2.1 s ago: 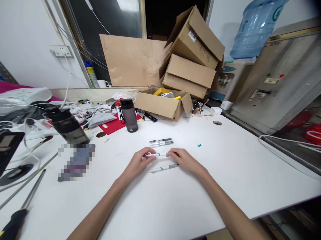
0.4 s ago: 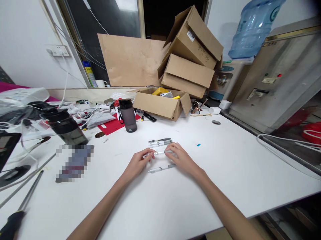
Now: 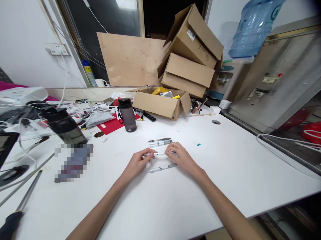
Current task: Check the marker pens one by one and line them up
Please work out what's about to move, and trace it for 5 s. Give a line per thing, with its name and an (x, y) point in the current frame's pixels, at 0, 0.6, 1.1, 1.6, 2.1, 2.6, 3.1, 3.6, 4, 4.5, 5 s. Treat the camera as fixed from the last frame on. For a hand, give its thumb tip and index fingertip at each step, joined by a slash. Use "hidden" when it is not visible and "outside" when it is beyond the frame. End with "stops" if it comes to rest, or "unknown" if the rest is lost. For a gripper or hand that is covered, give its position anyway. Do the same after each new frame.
white retractable pen: (160, 153) (159, 152) (159, 152) (155, 149) stops
thin black ink refill: hidden hidden hidden (165, 147) (165, 144) (165, 149) (171, 141) (172, 137) stops
grey pen grip section: (169, 153) (169, 151) (171, 148) (174, 143) (178, 140) (180, 140) (182, 140) stops
left hand: (154, 154)/(157, 154) (154, 152)/(157, 155) (153, 151)/(156, 157) (151, 150)/(154, 152) (149, 148)/(152, 151) (151, 150)/(154, 152) (148, 148)/(151, 150) stops
right hand: (167, 153)/(166, 155) (168, 151)/(164, 152) (168, 150)/(166, 149) (171, 146)/(171, 143) (177, 141)/(175, 140) (171, 146)/(170, 154) (180, 137)/(180, 146) (180, 138)/(177, 137) stops

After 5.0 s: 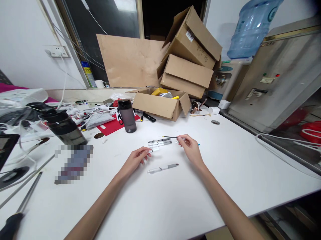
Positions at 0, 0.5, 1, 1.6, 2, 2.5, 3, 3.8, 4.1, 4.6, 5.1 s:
right hand: (179, 138)/(177, 140) (182, 136)/(180, 142) (186, 133)/(183, 144) (186, 133)/(186, 144) (182, 135)/(180, 142) (180, 137)/(178, 137) (181, 136)/(181, 144) (180, 137)/(180, 148) stops

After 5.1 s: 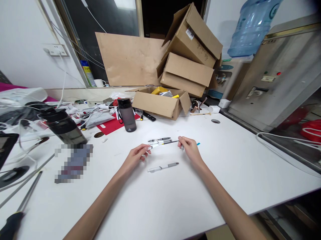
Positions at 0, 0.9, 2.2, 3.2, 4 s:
thin black ink refill: (170, 142) (166, 148) (164, 144) (165, 144) hidden
grey pen grip section: hidden hidden (177, 140) (175, 142) (170, 147)
right hand: (179, 136)/(179, 148) (169, 148)/(168, 150) (176, 139)/(176, 139) (173, 142)/(173, 141) (167, 148)/(167, 147)

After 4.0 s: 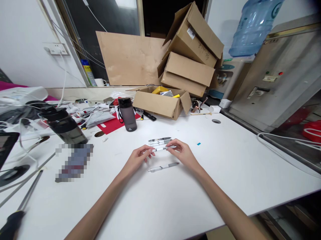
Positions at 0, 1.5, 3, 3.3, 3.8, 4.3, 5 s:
white retractable pen: (160, 149) (161, 150) (160, 151) (161, 151) (161, 150) (161, 151) (148, 161)
grey pen grip section: (171, 147) (169, 150) (168, 150) (169, 150) (168, 150) (169, 150) (149, 173)
right hand: (168, 148)/(167, 147) (170, 147)/(167, 148) (170, 147)/(166, 149) (171, 147)/(167, 149) (169, 147)/(166, 149) (170, 146)/(166, 150) (164, 154)/(159, 157)

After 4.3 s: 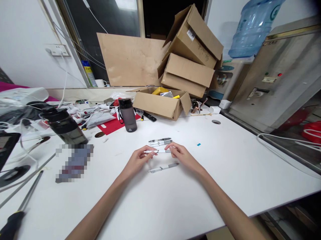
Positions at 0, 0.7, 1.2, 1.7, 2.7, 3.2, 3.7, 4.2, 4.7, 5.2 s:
white retractable pen: (161, 151) (148, 162) (150, 167) (175, 146) (185, 146) (183, 145) (184, 145) (184, 145) (184, 145) (186, 143)
grey pen grip section: (169, 151) (149, 173) (140, 178) (169, 154) (178, 154) (177, 151) stops
left hand: (155, 152)/(158, 153) (151, 146)/(151, 154) (161, 157)/(157, 167) (159, 157)/(161, 163) (153, 158)/(154, 164) stops
right hand: (170, 147)/(166, 151) (164, 155)/(160, 158) (161, 155)/(158, 155) (185, 134)/(182, 136) (194, 132)/(193, 135) (194, 132)/(194, 132) (194, 133)/(193, 132) (194, 132)/(194, 133) (195, 133)/(194, 133) (197, 132)/(196, 133)

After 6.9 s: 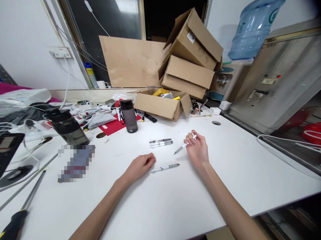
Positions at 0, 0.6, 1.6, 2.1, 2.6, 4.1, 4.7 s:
white retractable pen: (185, 145) (186, 144) (162, 151) (160, 153) (161, 162) (164, 165) (164, 165)
grey pen grip section: (178, 151) (184, 150) (173, 150) (171, 152) (171, 161) stops
left hand: (154, 160)/(155, 165) (154, 159)/(156, 163) (155, 151)/(153, 153) (150, 154)/(149, 157) (151, 163)/(153, 164) (147, 153)/(147, 148) (148, 151)/(149, 147)
right hand: (196, 134)/(195, 134) (191, 135)/(190, 135) (171, 147)/(167, 148) (172, 151)/(169, 152) (172, 161)/(169, 161) (176, 150)/(173, 147) (175, 151)/(172, 143)

